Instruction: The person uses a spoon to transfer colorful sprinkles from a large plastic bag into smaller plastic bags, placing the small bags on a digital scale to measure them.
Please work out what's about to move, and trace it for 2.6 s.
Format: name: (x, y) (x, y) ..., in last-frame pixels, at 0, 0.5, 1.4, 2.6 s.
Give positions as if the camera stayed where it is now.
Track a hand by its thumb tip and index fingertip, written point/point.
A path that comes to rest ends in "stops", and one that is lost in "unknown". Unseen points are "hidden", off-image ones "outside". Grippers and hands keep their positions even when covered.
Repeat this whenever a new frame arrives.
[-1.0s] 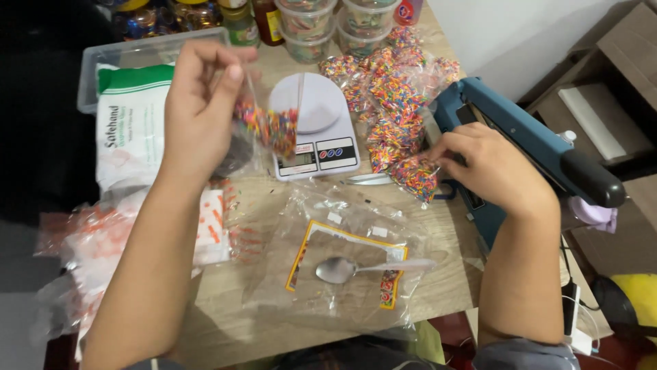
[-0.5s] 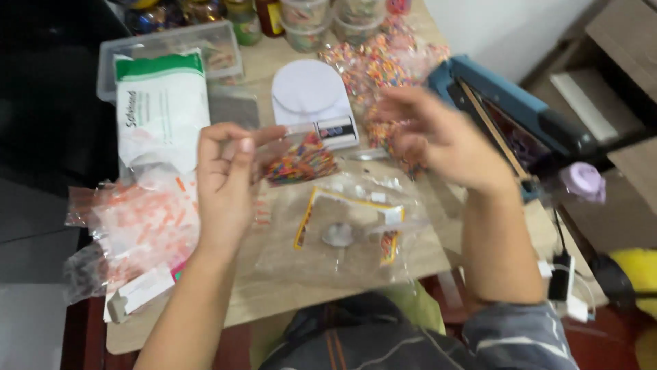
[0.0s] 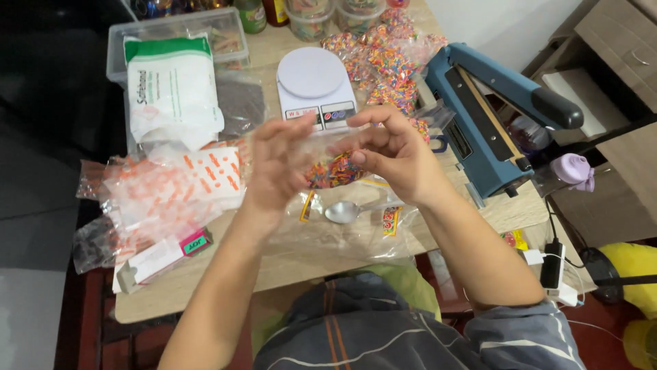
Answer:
small bag of sprinkles: (331, 168) (293, 175) (270, 161) (260, 154)
metal spoon: (361, 209) (361, 209) (361, 209) (443, 99)
left hand: (307, 178)/(293, 125) (321, 198)/(302, 146) (285, 172)/(271, 143) (274, 158)/(267, 137)
right hand: (350, 159)/(349, 123) (431, 119)/(442, 97) (393, 179)/(396, 160) (462, 90)/(468, 85)

